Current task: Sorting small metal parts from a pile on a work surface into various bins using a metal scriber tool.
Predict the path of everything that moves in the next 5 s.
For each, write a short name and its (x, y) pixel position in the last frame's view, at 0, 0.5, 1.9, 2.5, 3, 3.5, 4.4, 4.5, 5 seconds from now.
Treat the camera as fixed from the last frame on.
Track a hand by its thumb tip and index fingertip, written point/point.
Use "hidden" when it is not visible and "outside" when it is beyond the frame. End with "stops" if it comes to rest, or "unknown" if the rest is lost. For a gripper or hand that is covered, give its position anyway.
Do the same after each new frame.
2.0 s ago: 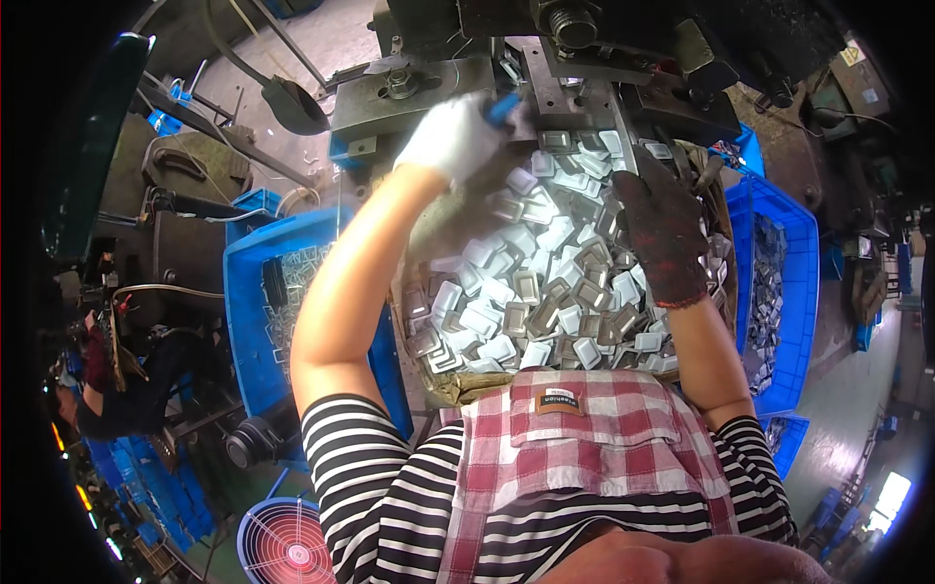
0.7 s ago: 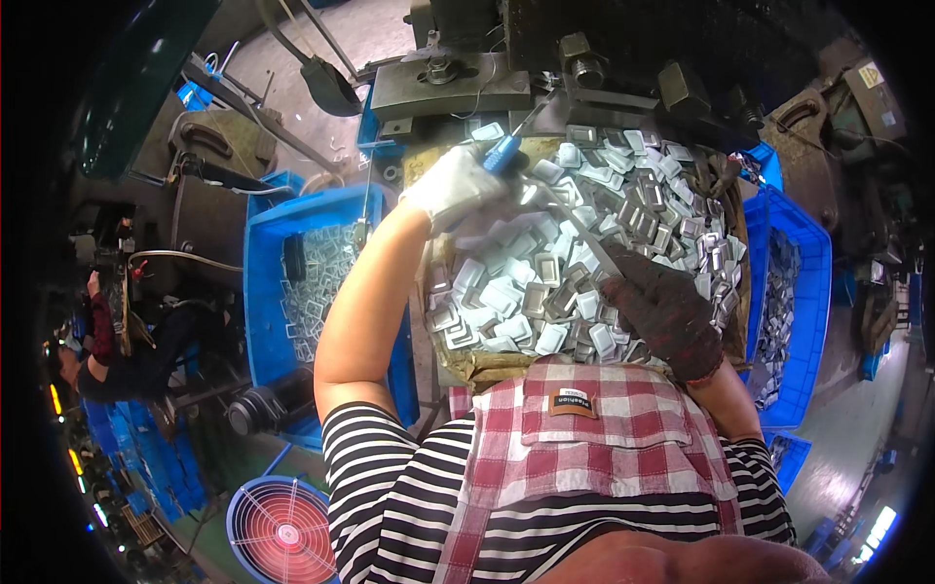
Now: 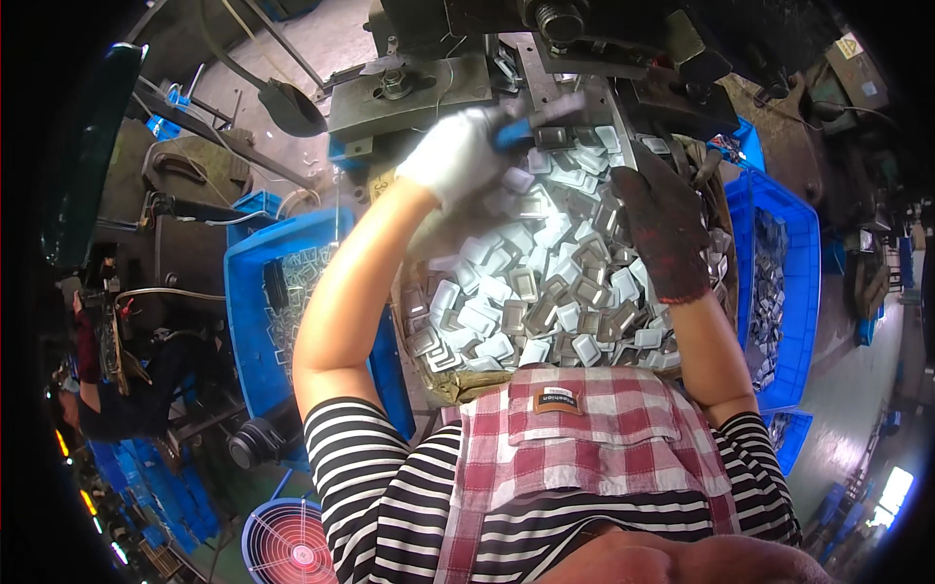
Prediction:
blue-handled metal scriber: (517, 131) (457, 141) (510, 73) (460, 150) (465, 146) (468, 129) (502, 159) (476, 146) (450, 143)
long metal tongs: (622, 131) (631, 152) (629, 135) (637, 143) (563, 224) (601, 227) (630, 134) (639, 151) (611, 128)
small rectangular metal part: hidden hidden hidden hidden (498, 171) (529, 162) hidden hidden hidden
left hand: (505, 158)/(504, 131) (484, 164)/(462, 150) (482, 103)/(470, 97) (481, 178)/(467, 164) (499, 184)/(481, 170) (461, 157)/(444, 145) (508, 178)/(488, 171) (494, 168)/(472, 160) (480, 162)/(462, 154)
right hand: (619, 176)/(615, 159) (641, 218)/(640, 191) (632, 191)/(628, 176) (641, 202)/(644, 178) (593, 289)/(591, 252) (617, 281)/(617, 250) (630, 191)/(637, 168) (640, 212)/(645, 188) (624, 187)/(622, 160)

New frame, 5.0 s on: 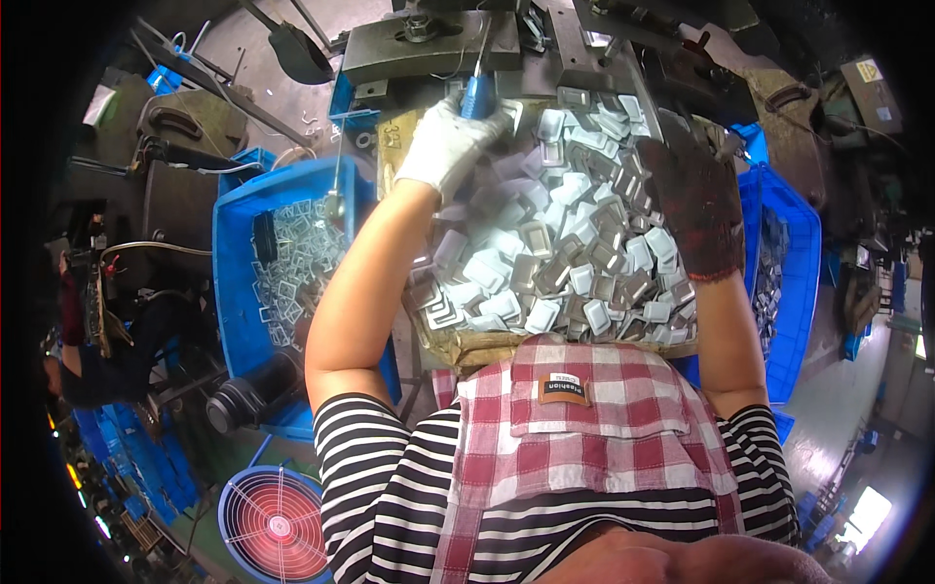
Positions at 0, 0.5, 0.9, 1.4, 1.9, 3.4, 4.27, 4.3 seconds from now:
blue-handled metal scriber: (476, 92) (482, 91) (439, 98) (476, 90) (500, 42) (460, 96) (522, 110) (524, 113)
long metal tongs: (644, 99) (593, 183) (627, 167) (667, 162) (656, 101) (585, 189) (599, 191) (598, 191)
small rectangular metal part: (508, 115) (516, 115) (569, 99) (628, 101) hidden hidden hidden hidden
small rectangular metal part: hidden hidden hidden hidden hidden (508, 131) (544, 153) (543, 152)
left hand: (506, 114)/(486, 106) (514, 124)/(500, 121) (466, 116)/(435, 95) (481, 113)/(455, 101) (499, 76)/(482, 74) (497, 127)/(483, 116) (517, 131)/(512, 102) (521, 141)/(517, 111)
right hand: (650, 158)/(651, 132) (620, 249)/(618, 211) (633, 239)/(633, 209) (673, 221)/(671, 195) (659, 172)/(656, 158) (616, 261)/(609, 225) (633, 249)/(625, 212) (633, 251)/(624, 215)

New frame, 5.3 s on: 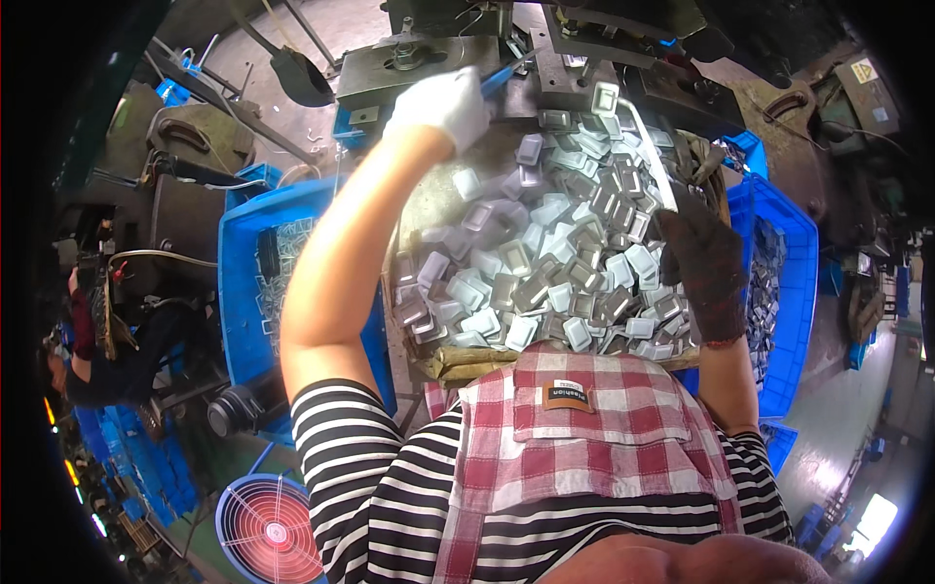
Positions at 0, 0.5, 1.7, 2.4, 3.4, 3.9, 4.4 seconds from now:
blue-handled metal scriber: (500, 77) (507, 119) (448, 127) (526, 66) (454, 116) (453, 125) (468, 112)
long metal tongs: (653, 155) (635, 108) (563, 201) (668, 151) (609, 181) (566, 216) (587, 206)
small rectangular metal part: hidden hidden (485, 147) (621, 88) hidden hidden hidden
small rectangular metal part: hidden hidden hidden hidden (495, 142) (488, 160) (520, 158)
left hand: (493, 106)/(470, 96) (489, 150)/(482, 128) (482, 152)/(478, 157) (492, 93)/(481, 97) (489, 149)/(479, 157) (490, 160)/(480, 154) (487, 153)/(481, 141)
right hand: (662, 217)/(660, 196) (636, 148)/(634, 134) (592, 266)/(588, 229) (676, 212)/(676, 180) (635, 250)/(630, 214) (603, 275)/(595, 240) (617, 268)/(610, 230)

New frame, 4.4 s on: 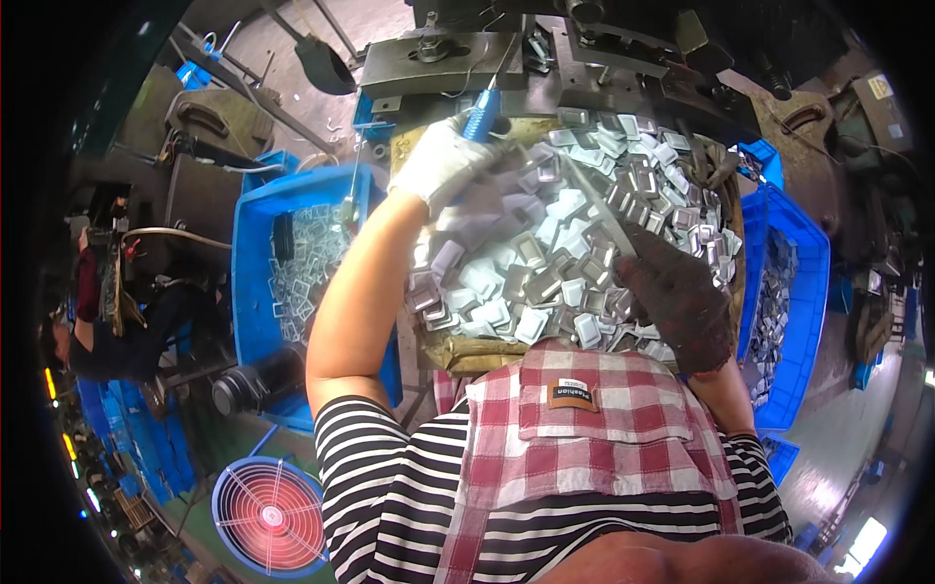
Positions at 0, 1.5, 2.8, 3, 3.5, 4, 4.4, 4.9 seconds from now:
blue-handled metal scriber: (485, 108) (543, 147) (518, 142) (516, 144) (540, 72) (540, 146) (510, 124) (480, 113)
long metal tongs: (599, 204) (672, 117) (577, 237) (592, 224) (676, 174) (637, 119) (673, 128) (586, 196)
left hand: (503, 149)/(497, 137) (524, 166)/(517, 150) (499, 175)/(504, 152) (499, 173)/(511, 152) (509, 94)/(494, 83) (537, 159)/(545, 137) (518, 154)/(513, 134) (516, 147)/(509, 152)
right hand: (626, 266)/(621, 229) (667, 168)/(670, 143) (613, 301)/(604, 258) (628, 294)/(621, 255) (679, 242)/(684, 213) (642, 164)/(641, 157) (673, 196)/(671, 173) (611, 266)/(609, 229)

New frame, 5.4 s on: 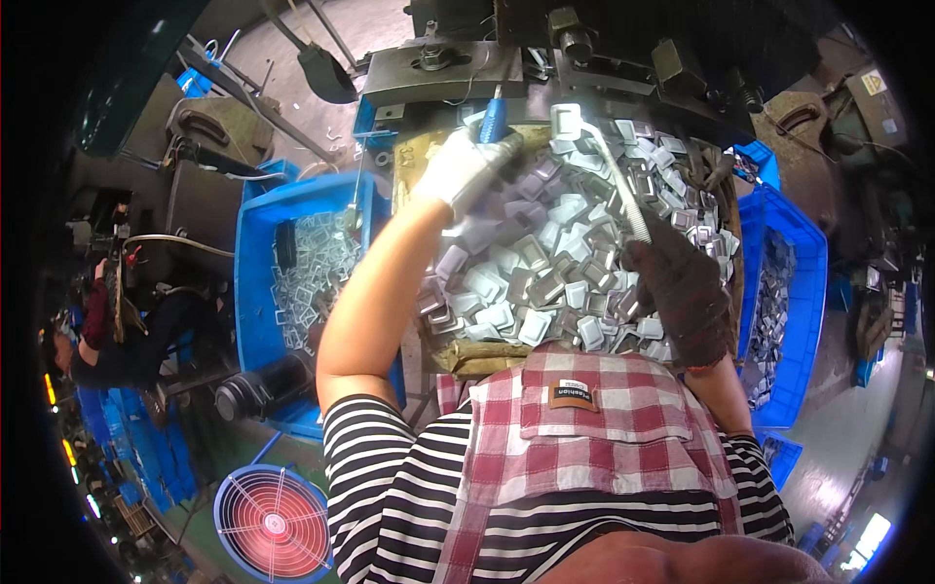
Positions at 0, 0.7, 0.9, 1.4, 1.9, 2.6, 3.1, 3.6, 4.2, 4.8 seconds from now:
blue-handled metal scriber: (495, 114) (549, 146) (553, 170) (475, 116) (475, 134) (544, 74) (547, 148) (471, 116) (468, 122) (503, 108)
long metal tongs: (619, 180) (640, 120) (643, 120) (597, 192) (610, 180) (655, 125) (631, 123) (621, 175) (584, 201) (584, 205)
small rectangular metal part: hidden hidden hidden (516, 143) (550, 121) hidden hidden hidden hidden hidden
left hand: (516, 142)/(499, 144) (540, 167)/(527, 152) (526, 193)/(525, 174) (505, 144)/(499, 145) (494, 154)/(469, 153) (533, 97)/(512, 95) (537, 175)/(515, 167) (508, 147)/(493, 145) (505, 154)/(492, 145) (515, 143)/(511, 130)
right hand: (633, 250)/(636, 220) (640, 158)/(639, 150) (641, 166)/(643, 154) (620, 256)/(619, 226) (624, 247)/(627, 220) (659, 174)/(656, 156) (632, 167)/(640, 145) (640, 241)/(639, 217) (613, 267)/(612, 233) (617, 266)/(611, 229)

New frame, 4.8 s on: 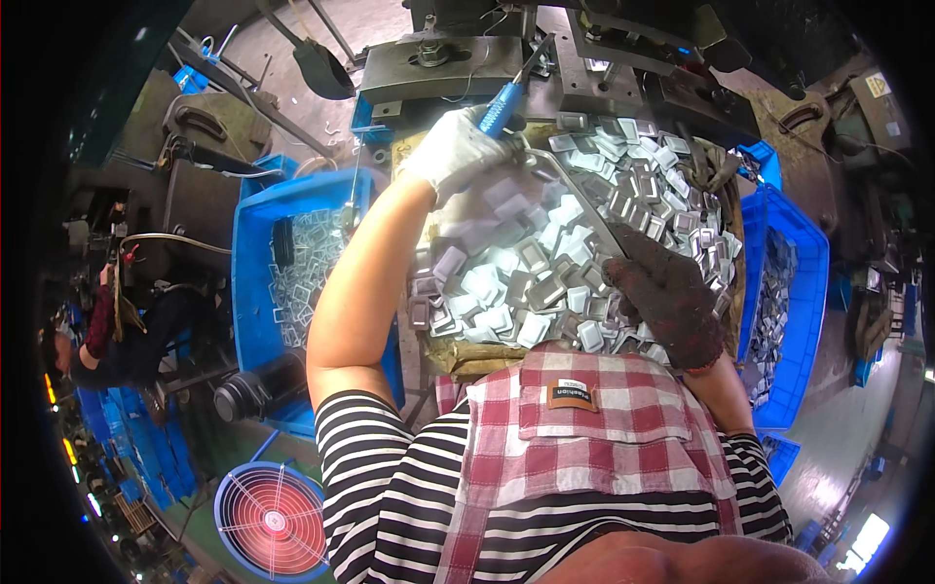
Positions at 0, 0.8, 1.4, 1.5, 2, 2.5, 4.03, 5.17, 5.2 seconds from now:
blue-handled metal scriber: (504, 105) (527, 120) (610, 160) (581, 162) (460, 126) (490, 160) (498, 107) (518, 94) (514, 94)
long metal tongs: (586, 206) (641, 122) (709, 207) (699, 217) (596, 247) (623, 205) (598, 202) (634, 192) (647, 190)
small rectangular metal part: hidden hidden hidden hidden hidden hidden (539, 141) (580, 135) (594, 130)
left hand: (516, 141)/(512, 127) (521, 138)/(513, 115) (568, 161)/(599, 136) (542, 162)/(565, 140) (464, 147)/(456, 131) (468, 178)/(468, 162) (527, 142)/(518, 139) (531, 125)/(516, 119) (519, 119)/(500, 112)
right hand: (618, 268)/(613, 231) (643, 168)/(647, 143) (714, 256)/(721, 225) (697, 275)/(705, 243) (616, 292)/(621, 252) (640, 268)/(639, 235) (625, 268)/(625, 233) (650, 259)/(648, 230) (659, 252)/(658, 225)

